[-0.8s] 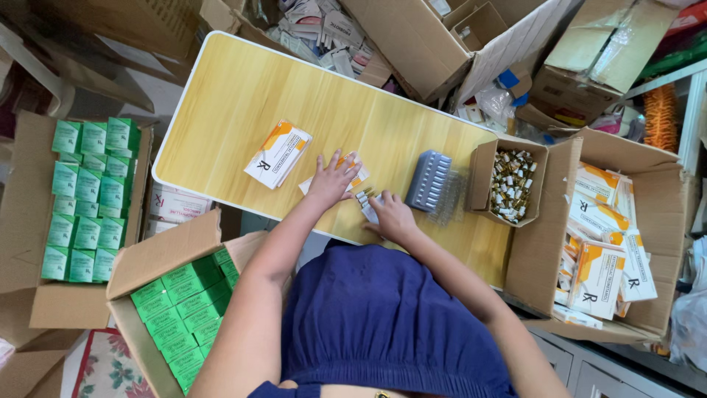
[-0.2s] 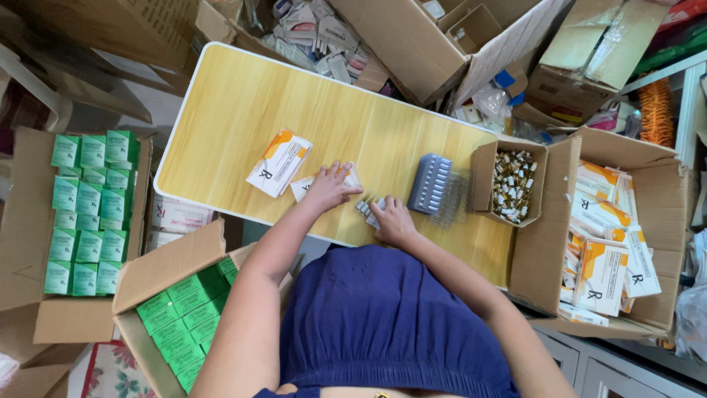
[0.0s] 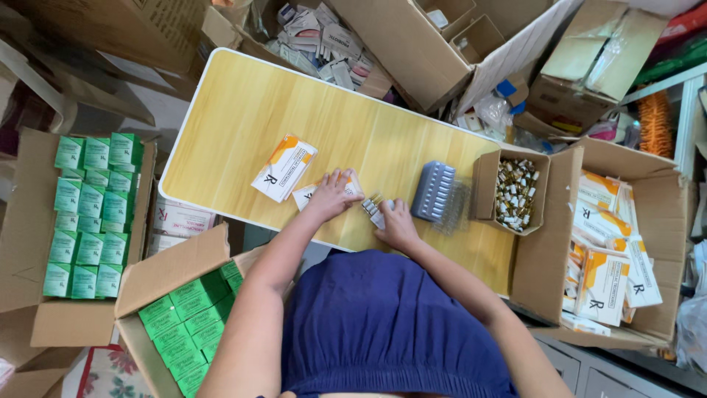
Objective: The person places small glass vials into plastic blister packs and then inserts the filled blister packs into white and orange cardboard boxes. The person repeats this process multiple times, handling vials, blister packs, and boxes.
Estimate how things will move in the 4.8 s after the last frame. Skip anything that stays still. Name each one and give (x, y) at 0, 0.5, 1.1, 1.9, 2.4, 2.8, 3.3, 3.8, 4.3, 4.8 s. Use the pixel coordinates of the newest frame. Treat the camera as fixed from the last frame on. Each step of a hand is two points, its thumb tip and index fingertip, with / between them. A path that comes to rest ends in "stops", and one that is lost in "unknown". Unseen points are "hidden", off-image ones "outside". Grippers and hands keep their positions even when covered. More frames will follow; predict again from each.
white and orange medicine box: (327, 192) (327, 200) (335, 210) (341, 219) (341, 219) (344, 222) (348, 223) (351, 225) stops
left hand: (350, 204)/(362, 197) (349, 213)/(361, 207) (355, 228)/(371, 223) (357, 236)/(374, 214) (356, 238)/(374, 213) (359, 240)/(376, 212) (362, 242)/(374, 212) (372, 239)/(376, 208) stops
right hand: (380, 230)/(382, 208) (382, 222)/(387, 200) (387, 232)/(372, 208) (379, 228)/(376, 213) (378, 232)/(372, 218) (375, 229)/(376, 216) (382, 223)/(384, 206) (385, 219)/(388, 202) (389, 216)/(394, 205) (390, 215)/(394, 208)

